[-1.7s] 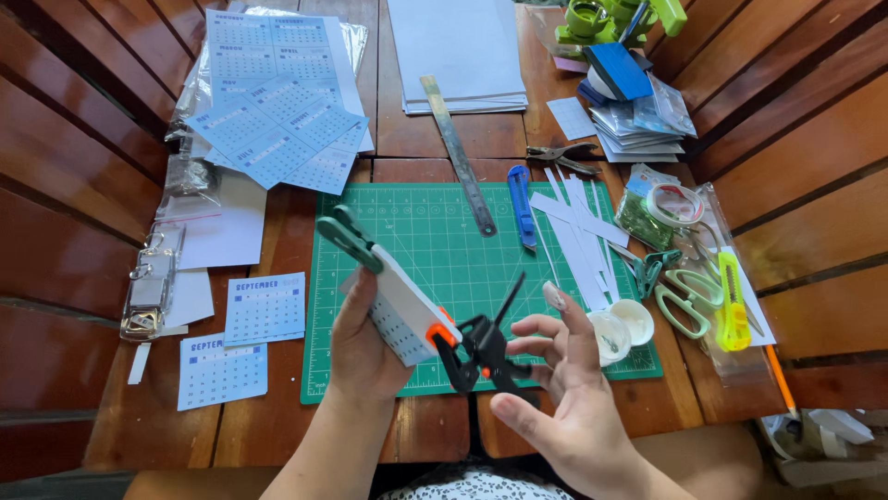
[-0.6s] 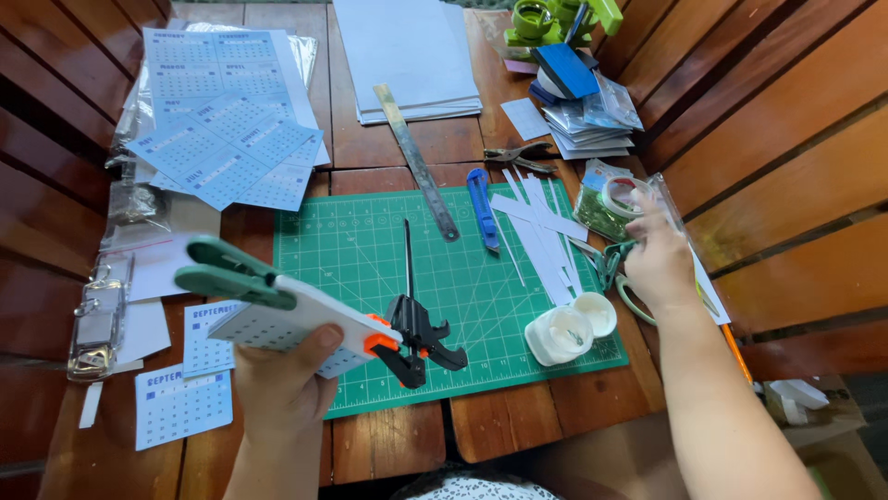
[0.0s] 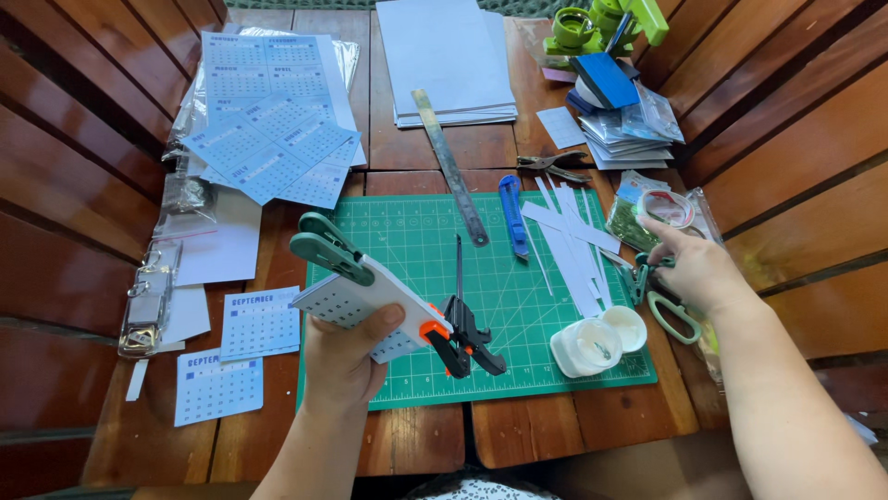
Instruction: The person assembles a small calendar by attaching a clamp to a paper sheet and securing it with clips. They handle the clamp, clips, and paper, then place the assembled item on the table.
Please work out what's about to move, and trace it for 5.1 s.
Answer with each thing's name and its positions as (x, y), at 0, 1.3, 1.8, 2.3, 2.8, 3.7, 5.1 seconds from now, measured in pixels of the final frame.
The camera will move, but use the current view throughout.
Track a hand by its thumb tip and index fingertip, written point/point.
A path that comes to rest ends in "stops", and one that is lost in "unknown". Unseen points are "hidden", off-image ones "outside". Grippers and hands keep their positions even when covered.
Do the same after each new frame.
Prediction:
stack of small calendar pages with green clip: (372, 308) (389, 325) (391, 327) (392, 326) (379, 316) (388, 315) (390, 350)
black and orange bar clamp: (461, 335) (478, 356) (480, 360) (482, 362) (463, 350) (457, 342) (474, 379)
green plastic clip: (652, 261) (489, 314) (485, 322) (487, 322) (458, 300) (461, 297) (479, 353)
green plastic clip: (634, 283) (634, 283) (634, 283) (634, 283) (634, 283) (630, 243) (477, 326)
left hand: (394, 311)/(376, 278) (429, 334)/(414, 301) (437, 339)/(421, 307) (438, 340)/(424, 308) (406, 320)/(387, 288) (394, 304)/(391, 288) (418, 351)/(410, 339)
right hand: (664, 270)/(640, 218) (525, 324)/(584, 209) (518, 330)/(565, 219) (518, 340)/(574, 218) (691, 210)/(738, 177) (642, 240)/(676, 202) (508, 349)/(556, 263)

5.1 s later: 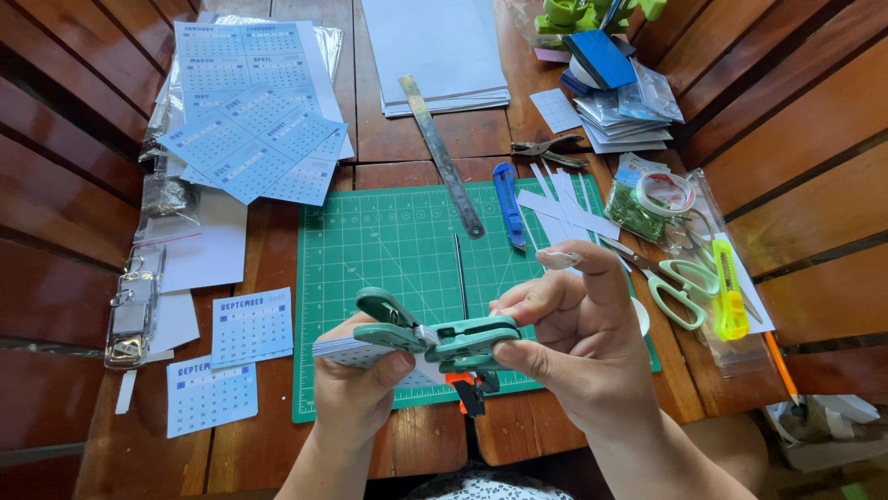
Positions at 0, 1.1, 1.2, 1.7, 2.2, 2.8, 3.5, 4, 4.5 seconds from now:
stack of small calendar pages with green clip: (382, 356) (348, 346) (336, 337) (352, 394) (395, 416) (420, 429) (331, 410) (457, 390) (846, 443)
black and orange bar clamp: (470, 382) (459, 366) (450, 342) (471, 354) (513, 344) (544, 358) (399, 335) (531, 317) outside
green plastic clip: (475, 356) (426, 318) (405, 293) (418, 329) (436, 344) (462, 363) (275, 340) (401, 357) (805, 461)
green plastic clip: (469, 335) (386, 289) (361, 269) (363, 322) (363, 365) (381, 392) (132, 438) outside (794, 464)
left hand: (411, 356)/(402, 342) (334, 325)/(337, 293) (310, 319)/(315, 278) (254, 411)/(318, 336) (326, 435)/(330, 383) (357, 440)/(372, 395) (285, 398)/(289, 366) outside/(271, 471) (358, 463)/(366, 413)
right hand: (504, 353)/(552, 260) (532, 322)/(559, 249) (520, 350)/(555, 269) (531, 346)/(564, 282) (600, 326)/(639, 244) (655, 342)/(694, 246) (496, 338)/(620, 139) (645, 323)/(676, 240) outside

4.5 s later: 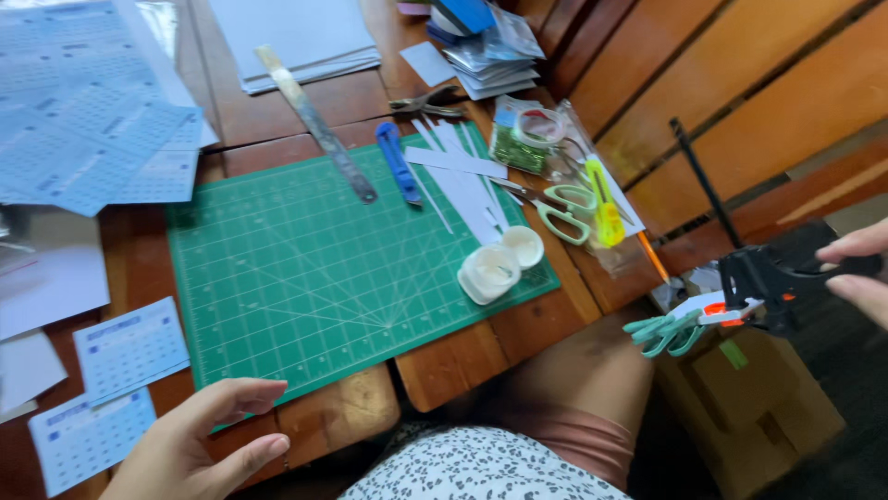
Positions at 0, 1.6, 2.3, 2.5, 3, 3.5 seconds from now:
stack of small calendar pages with green clip: (705, 311) (808, 470) (694, 388) (699, 375) stops
black and orange bar clamp: (760, 278) (882, 458) (701, 357) (710, 346) (697, 327) (692, 330)
green plastic clip: (680, 335) (781, 469) (667, 385) (674, 370) (670, 364) (670, 363)
green plastic clip: (662, 333) (764, 466) (656, 388) (664, 377) stops
left hand: (283, 440)/(286, 392) (363, 425)/(367, 384) (388, 458)/(392, 414) (395, 457)/(400, 407) (394, 455)/(397, 406) (383, 458)/(390, 407)
right hand: (827, 289)/(826, 258) outside (722, 357)/(742, 292) (733, 344)/(742, 274) (718, 314)/(713, 255) (693, 307)/(708, 259)

